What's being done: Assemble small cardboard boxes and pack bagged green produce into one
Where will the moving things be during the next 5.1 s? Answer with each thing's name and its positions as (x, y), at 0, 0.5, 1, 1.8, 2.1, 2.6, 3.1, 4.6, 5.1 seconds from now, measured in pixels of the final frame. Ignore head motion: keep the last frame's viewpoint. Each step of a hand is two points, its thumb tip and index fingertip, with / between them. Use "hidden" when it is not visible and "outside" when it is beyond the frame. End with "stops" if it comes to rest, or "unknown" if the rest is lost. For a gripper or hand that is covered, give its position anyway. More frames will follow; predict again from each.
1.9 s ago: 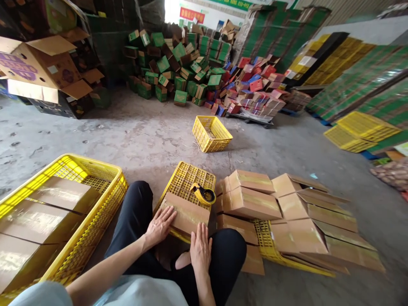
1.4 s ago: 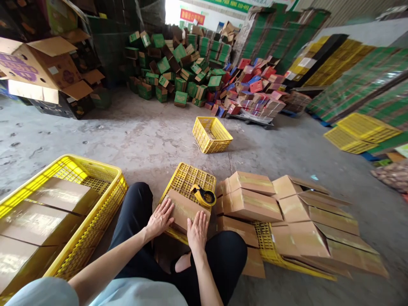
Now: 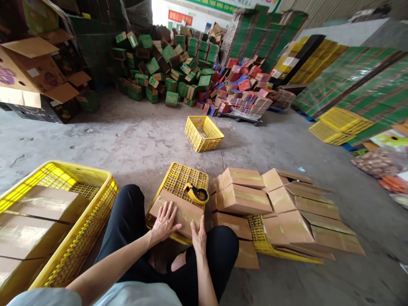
small taped cardboard box: (178, 216) (178, 215) (180, 214) (184, 211) (185, 214) (186, 218) (183, 216) (182, 213) (182, 213)
left hand: (180, 224)/(176, 207) (173, 222)/(175, 207) (163, 209)/(161, 198) (167, 214)/(175, 200) (174, 227)/(178, 206) (192, 227)/(196, 207) (170, 241)/(179, 220) (164, 203)/(175, 197) (160, 197)/(174, 196)
right hand: (194, 221)/(202, 214) (193, 223)/(203, 217) (200, 222)/(198, 218) (170, 220)/(174, 205) (186, 224)/(194, 209) (189, 226)/(196, 210) (189, 221)/(196, 207) (180, 215)/(179, 215) (184, 213)/(182, 215)

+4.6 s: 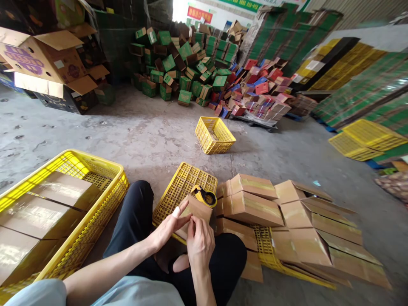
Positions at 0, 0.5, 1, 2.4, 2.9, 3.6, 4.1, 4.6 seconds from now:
left hand: (177, 206)/(187, 201) (173, 200)/(185, 199) (181, 241)/(187, 218) (177, 238)/(182, 229) (180, 244)/(186, 224) (182, 242)/(188, 225) (192, 253)/(200, 225) (193, 257)/(200, 225)
right hand: (192, 220)/(190, 219) (196, 219)/(193, 220) (194, 228)/(194, 217) (185, 232)/(182, 220) (189, 232)/(185, 222) (204, 227)/(207, 213) (193, 240)/(211, 221) (193, 245)/(202, 232)

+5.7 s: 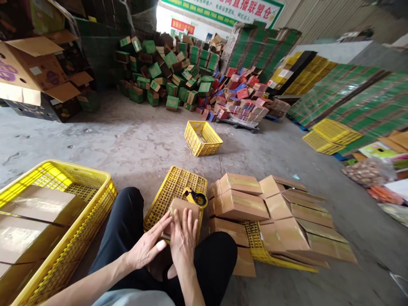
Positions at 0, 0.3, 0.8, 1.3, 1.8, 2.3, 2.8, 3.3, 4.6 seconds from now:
small taped cardboard box: (183, 219) (184, 221) (184, 223) (177, 217) (174, 218) (172, 217) (166, 216) (66, 198) (56, 157)
left hand: (164, 242)/(171, 217) (173, 243)/(176, 214) (173, 235)/(174, 212) (168, 219)/(170, 204) (173, 222)/(175, 205) (163, 218)/(166, 201) (168, 212)/(167, 192) (82, 176)/(87, 156) (30, 152)/(39, 155)
right hand: (173, 224)/(175, 209) (171, 229)/(173, 212) (196, 226)/(200, 217) (177, 229)/(188, 214) (172, 230)/(178, 215) (179, 228)/(185, 217) unknown

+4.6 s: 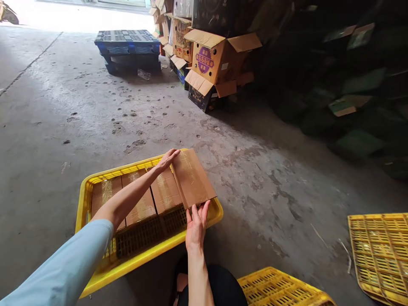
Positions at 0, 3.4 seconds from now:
small taped cardboard box: (193, 178) (179, 194)
left hand: (179, 150)/(181, 153) (241, 275)/(232, 250)
right hand: (195, 204)/(211, 200) outside

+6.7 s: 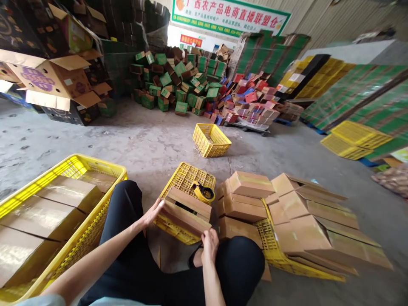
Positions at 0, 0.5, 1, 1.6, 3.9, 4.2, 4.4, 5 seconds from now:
small cardboard box with loose flaps: (186, 214) (186, 211) (186, 208) (184, 206) (181, 217) (179, 218) (183, 216) (189, 215)
bagged green produce: hidden (186, 213) (186, 210) (183, 209) (179, 215) (178, 215) (182, 214) (189, 214)
left hand: (166, 201)/(168, 201) (173, 196)/(170, 212) (180, 218)/(177, 220) (168, 202)/(166, 197) (173, 223)/(173, 225) (173, 221)/(173, 227) (178, 221)/(174, 227) (179, 203)/(176, 209)

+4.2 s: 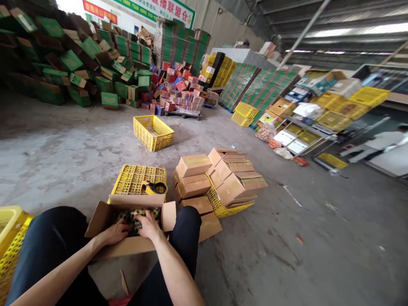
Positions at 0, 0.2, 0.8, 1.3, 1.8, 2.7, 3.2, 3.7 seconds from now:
small cardboard box with loose flaps: (132, 225) (137, 221) (143, 216) (146, 213) (147, 210) (145, 214) stops
bagged green produce: (133, 221) (137, 217) (144, 214) (144, 213) (142, 211) (144, 215) stops
left hand: (128, 230)/(130, 236) (133, 227)/(131, 235) (129, 208)/(128, 216) (132, 209)/(131, 203) unknown
right hand: (141, 230)/(135, 217) (145, 225)/(139, 217) (156, 205)/(154, 207) (149, 201)/(149, 200) (143, 212)/(147, 206) (156, 212)/(152, 206) stops

